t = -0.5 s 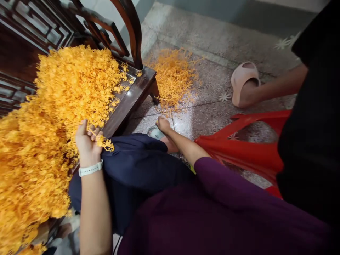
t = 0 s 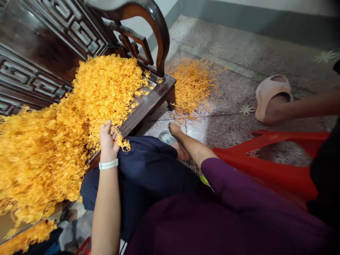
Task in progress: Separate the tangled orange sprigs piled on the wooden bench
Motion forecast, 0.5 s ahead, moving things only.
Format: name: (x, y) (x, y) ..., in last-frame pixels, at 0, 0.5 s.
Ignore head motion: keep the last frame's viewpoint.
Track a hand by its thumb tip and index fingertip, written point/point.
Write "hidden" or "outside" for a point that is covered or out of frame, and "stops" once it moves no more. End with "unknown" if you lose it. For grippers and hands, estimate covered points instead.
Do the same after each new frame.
right hand: (167, 128)/(169, 126) (185, 115)/(172, 119)

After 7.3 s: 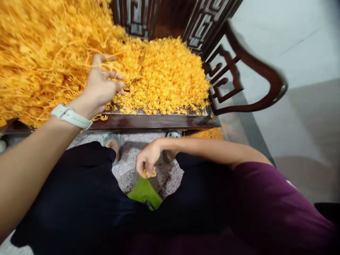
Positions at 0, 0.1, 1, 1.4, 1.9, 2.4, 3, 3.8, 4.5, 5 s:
orange plastic flower sprig: (113, 69) (107, 70) (158, 105) (149, 108) (158, 110) (166, 98) (163, 113) (160, 66) (133, 75) (151, 96)
small orange flower piece: (149, 173) (152, 126) hidden hidden hidden hidden hidden hidden hidden hidden
left hand: (125, 87)/(115, 62) (122, 84)/(107, 57) (164, 90)/(152, 67) (167, 98)/(159, 84) (178, 100)/(172, 103) (176, 86)/(161, 79) (170, 104)/(177, 101) (175, 66)/(178, 39) (136, 65)/(138, 50) (157, 77)/(150, 72)
right hand: (153, 175)/(145, 170) (149, 126)/(146, 116) (167, 94)/(169, 104) (200, 67)/(197, 81) (224, 56)/(219, 74) (179, 93)/(175, 96) (168, 119)/(171, 121) (210, 43)/(201, 57) (241, 88)/(231, 94) (186, 87)/(180, 92)

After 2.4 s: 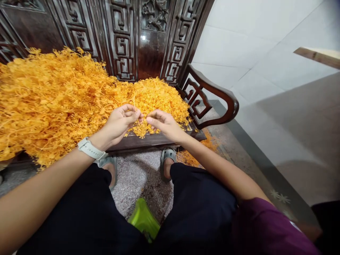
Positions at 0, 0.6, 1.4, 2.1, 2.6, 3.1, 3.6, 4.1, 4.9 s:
orange plastic flower sprig: (140, 123) (141, 134) (128, 107) (116, 111) (129, 123) (142, 129) (143, 126) (138, 130) (131, 123)
left hand: (144, 115)/(136, 112) (145, 127)/(151, 124) (138, 106)/(136, 93) (117, 105)/(118, 97) (131, 111)/(127, 108) (143, 114)/(140, 108) (146, 121)/(145, 114) (135, 117)/(137, 115) (132, 112)/(128, 113)
right hand: (146, 120)/(148, 121) (144, 138)/(148, 139) (155, 93)/(158, 97) (173, 116)/(177, 118) (154, 115)/(153, 117) (147, 126)/(147, 122) (146, 124)/(150, 125) (160, 122)/(161, 118) (150, 117)/(150, 115)

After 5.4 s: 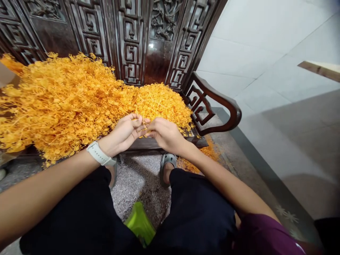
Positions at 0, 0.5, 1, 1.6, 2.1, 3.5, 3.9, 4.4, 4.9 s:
orange plastic flower sprig: (143, 127) (120, 110) (136, 124) (136, 115) hidden hidden hidden hidden hidden
long branching orange sprig: hidden hidden hidden hidden hidden (132, 107) (128, 89) (143, 136) (155, 137)
small orange flower piece: hidden hidden hidden hidden (151, 183) (143, 193) (151, 69) hidden hidden
left hand: (142, 117)/(139, 117) (119, 103)/(118, 100) (134, 114)/(132, 112) (139, 111)/(134, 107) (122, 96)/(114, 96) (137, 105)/(133, 106) (137, 111)/(136, 114) (141, 132)/(143, 136) (155, 133)/(151, 129)
right hand: (148, 134)/(146, 139) (160, 129)/(161, 133) (149, 120)/(146, 125) (148, 129)/(151, 132) (145, 188)/(145, 177) (146, 194)/(147, 190) (160, 119)/(158, 123) (154, 114)/(150, 120) (152, 118)/(155, 126)

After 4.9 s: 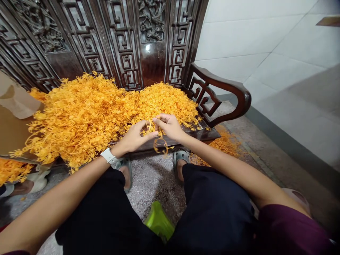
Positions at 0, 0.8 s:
left hand: (156, 132)/(153, 129) (149, 119)/(150, 121)
right hand: (151, 118)/(156, 126) (149, 125)/(151, 136)

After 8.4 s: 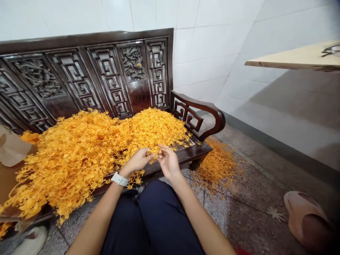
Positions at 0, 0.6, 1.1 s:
bushy orange flower sprig: (144, 161) (146, 163) (141, 171)
left hand: (158, 154)/(151, 157) (164, 158)/(156, 158) (156, 160)/(151, 162)
right hand: (164, 146)/(162, 146) (163, 148)/(164, 156) unknown

